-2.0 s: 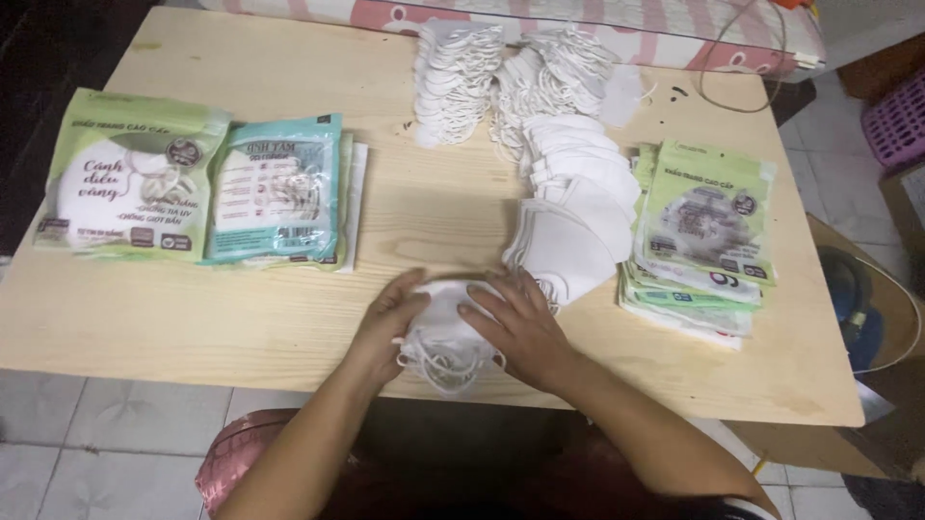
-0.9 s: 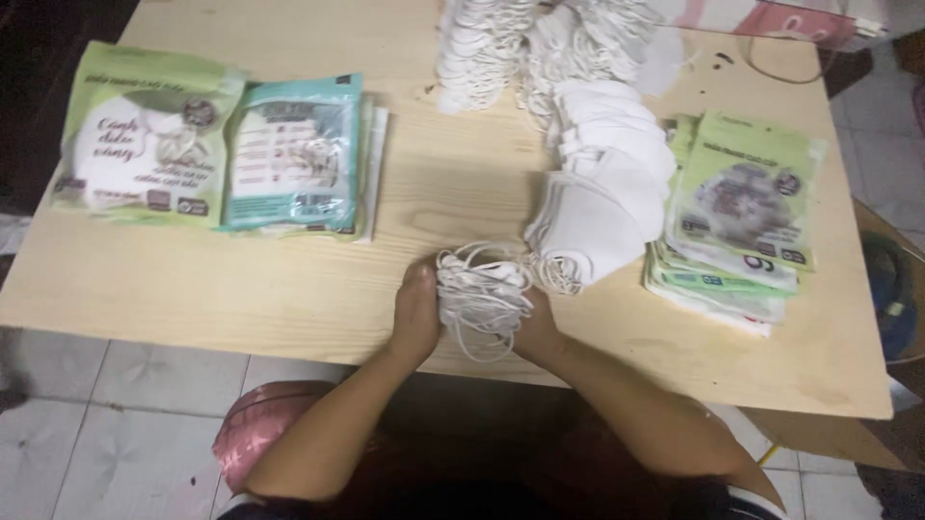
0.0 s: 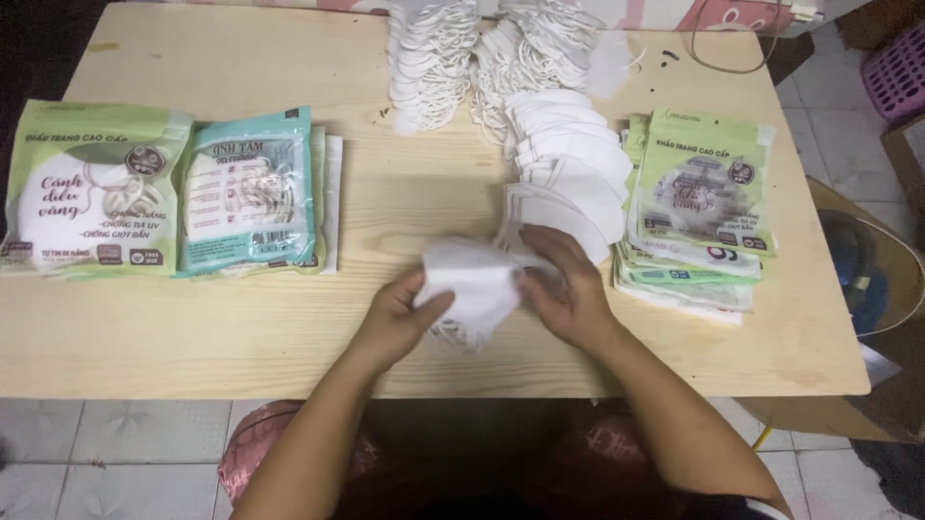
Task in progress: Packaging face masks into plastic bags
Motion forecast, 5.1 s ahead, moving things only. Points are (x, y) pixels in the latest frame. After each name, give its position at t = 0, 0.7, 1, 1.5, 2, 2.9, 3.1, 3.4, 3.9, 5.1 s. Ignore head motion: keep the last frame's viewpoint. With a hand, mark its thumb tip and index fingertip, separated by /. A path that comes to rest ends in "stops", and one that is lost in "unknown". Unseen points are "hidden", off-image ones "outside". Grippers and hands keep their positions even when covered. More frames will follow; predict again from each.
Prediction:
stack of white face masks: (471, 289) (455, 319) (451, 331) (448, 333) (449, 338) (451, 339) (456, 340) stops
left hand: (454, 298)/(452, 271) (411, 262)/(431, 247) (419, 266)/(440, 271) (428, 258)/(451, 298) (428, 276)/(476, 290) (435, 265)/(476, 280) (428, 273)/(459, 285) (430, 275)/(464, 287) (426, 272)/(452, 281) (427, 271)/(448, 277)
right hand: (519, 275)/(524, 232) (453, 335)/(457, 311) (453, 367)/(453, 317) (475, 329)/(460, 285) (474, 342)/(471, 275) (490, 335)/(475, 301) (475, 359)/(467, 316) (478, 342)/(469, 290) (471, 343)/(459, 292) (482, 347)/(473, 305)

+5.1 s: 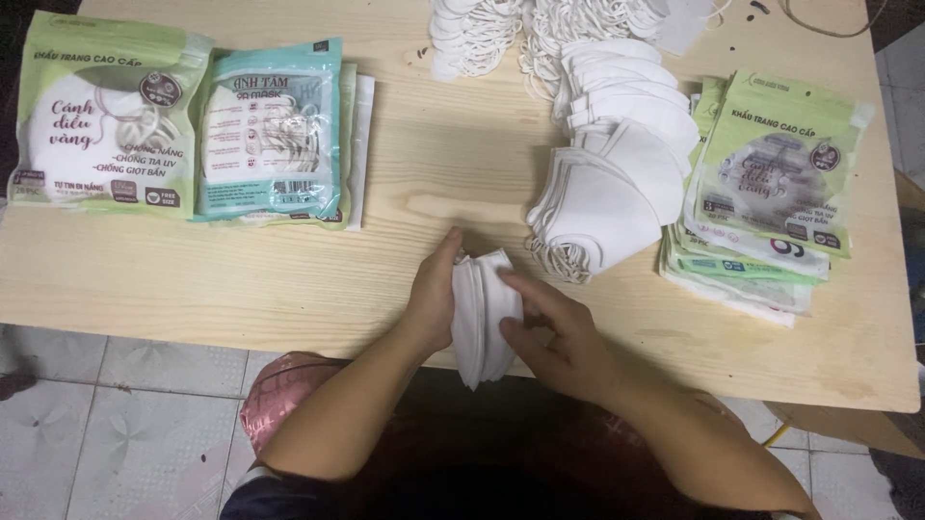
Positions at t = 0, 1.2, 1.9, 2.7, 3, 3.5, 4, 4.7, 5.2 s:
stack of white face masks: (484, 316) (488, 320) (487, 319) (516, 262) (515, 277) (507, 284) (444, 211) (434, 220) (417, 220)
left hand: (457, 237)/(477, 244) (464, 224)/(480, 255) (464, 234)/(487, 247) (502, 285)/(498, 245) (516, 301)/(515, 262) (511, 296)/(509, 249) (458, 241)/(440, 197) (447, 244)/(440, 205) (428, 246)/(424, 213)
right hand: (511, 327)/(506, 282) (499, 330)/(494, 286) (493, 336)/(491, 297) (558, 267)/(571, 229) (538, 288)/(540, 246) (610, 277)/(596, 243) (728, 252)/(729, 205) (730, 252)/(713, 230) (737, 261)/(730, 235)

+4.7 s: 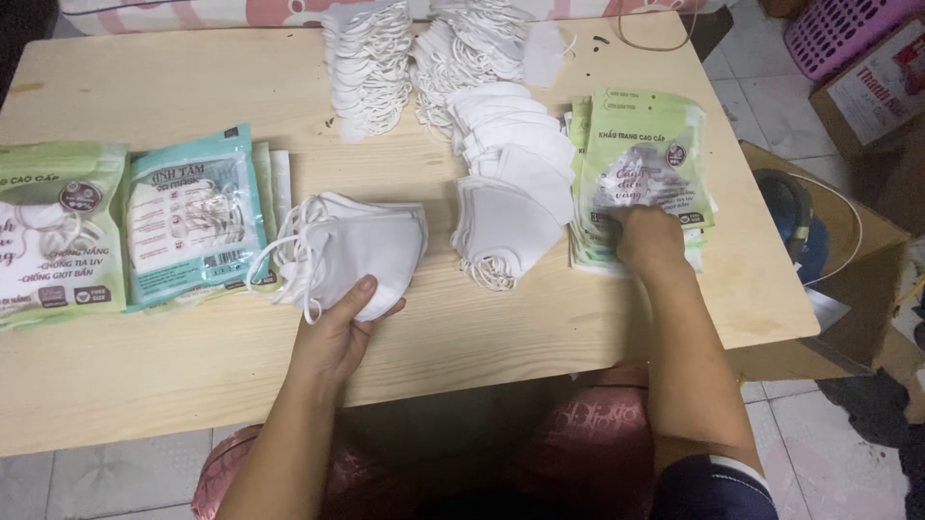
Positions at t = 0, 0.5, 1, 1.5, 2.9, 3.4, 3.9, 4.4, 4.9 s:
stack of white face masks: (357, 259) (340, 261) (345, 259) (336, 259) (464, 359) (547, 310) (543, 308) (548, 306) (534, 311)
green plastic mask bag: (645, 162) (644, 165) (648, 161) (720, 161) (379, 332) (404, 324) stops
left hand: (372, 276)/(361, 245) (353, 281)/(347, 254) (360, 285)/(341, 256) (354, 285)/(327, 248) (436, 370)/(446, 342) (474, 370)/(457, 331) (461, 361)/(450, 330) (479, 366)/(473, 326) (476, 364)/(451, 349)
right hand: (628, 235)/(612, 220) (635, 240)/(625, 221) (694, 219)/(730, 205) (817, 189)/(839, 175) (469, 374)/(468, 331) (546, 317)/(552, 286) (544, 311)/(560, 283) (550, 308)/(563, 288) (536, 310)/(555, 285)

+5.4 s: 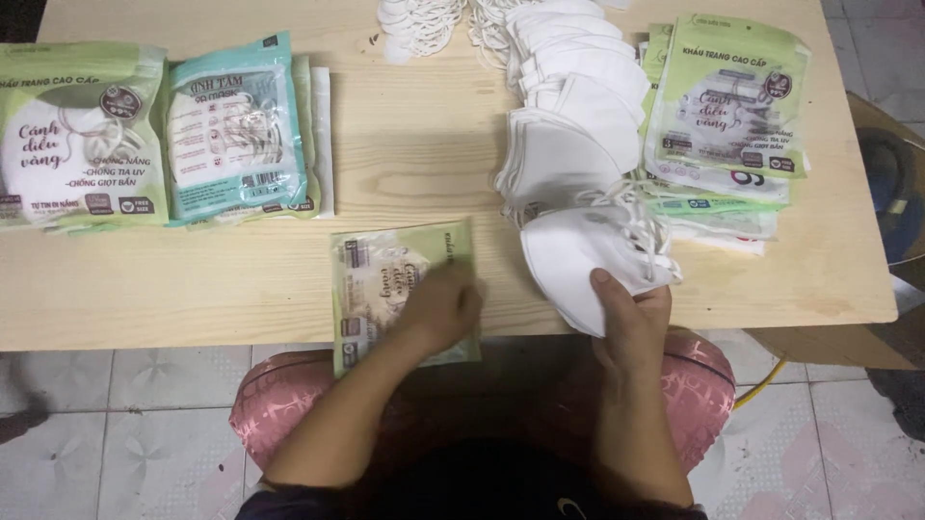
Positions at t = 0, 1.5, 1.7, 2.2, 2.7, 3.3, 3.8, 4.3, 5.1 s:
stack of white face masks: (588, 263) (499, 294) (457, 286) (451, 282) (443, 287) (430, 368) (453, 291) (479, 295) (502, 271)
green plastic mask bag: (405, 296) (401, 259) (397, 272) (406, 271) (453, 286) (441, 353) (467, 264) (484, 281) (520, 242)
left hand: (477, 296)/(472, 297) (469, 296)/(465, 299) (485, 312)/(479, 309) (479, 306)/(474, 314) (512, 343)/(514, 351) (459, 315)/(456, 260) (383, 237)/(400, 237) (450, 246)/(453, 241) (439, 248)/(440, 252)
right hand: (592, 269)/(616, 245) (497, 300)/(504, 273) (484, 308)/(493, 286) (481, 302)/(476, 280) (478, 306)/(475, 282) (470, 302)/(466, 275) (613, 238)/(592, 180) (524, 251)/(526, 235) (581, 224)/(579, 206)

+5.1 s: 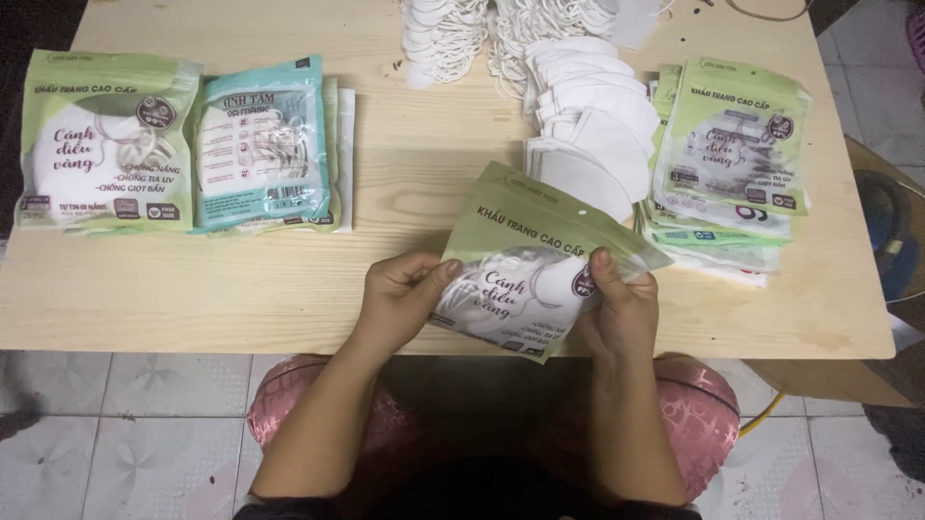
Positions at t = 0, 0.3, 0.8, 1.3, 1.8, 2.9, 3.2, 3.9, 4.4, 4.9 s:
stack of white face masks: (517, 292) (526, 294) (496, 312) (477, 283) (544, 235) (463, 321) (465, 326) (441, 158) (379, 136) (232, 154)
green plastic mask bag: (535, 264) (542, 265) (501, 304) (475, 262) (558, 196) (469, 299) (469, 303) (452, 131) (389, 122) (239, 133)
left hand: (458, 266)/(459, 270) (459, 271)/(452, 273) (455, 279)/(461, 276) (425, 233)/(433, 238) (408, 262)/(384, 215) (433, 274)/(436, 265) (403, 257)/(417, 260) (457, 297)/(439, 261) (464, 281)/(462, 251) (438, 266)/(434, 234)
right hand: (596, 250)/(595, 232) (611, 241)/(606, 225) (555, 268)/(555, 257) (508, 318)/(509, 281) (556, 277)/(571, 272) (496, 297)/(496, 273) (534, 263)/(526, 261) (496, 160)/(508, 153) (414, 127)/(438, 112) (531, 146)/(545, 110)

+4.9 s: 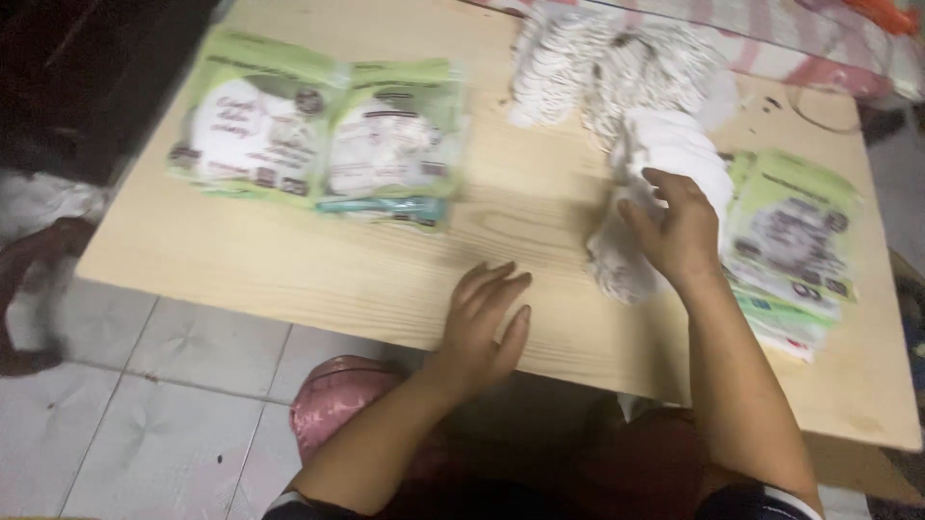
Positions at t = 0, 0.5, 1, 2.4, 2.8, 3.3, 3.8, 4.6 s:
white folded face mask: (627, 246) (627, 246) (619, 257) (619, 315) (625, 304) (645, 315) (641, 314) (623, 306)
white folded face mask: hidden hidden hidden (628, 251) (659, 309) (577, 333) (568, 320) (555, 309)
white folded face mask: hidden hidden hidden hidden (666, 247) (666, 247) (666, 247) (691, 285)
left hand: (526, 309)/(531, 279) (514, 270)/(511, 250) (525, 294)/(536, 279) (521, 275)/(539, 277) (526, 282)/(540, 275) (528, 290)/(551, 286) (530, 288)/(551, 282) (519, 279)/(537, 272)
right hand: (625, 204)/(648, 173) (587, 242)/(606, 203) (645, 264)/(658, 235) (641, 262)/(658, 237) (699, 286)/(706, 279) (594, 306)/(595, 300) (622, 278)/(628, 271) (698, 277)/(713, 274)

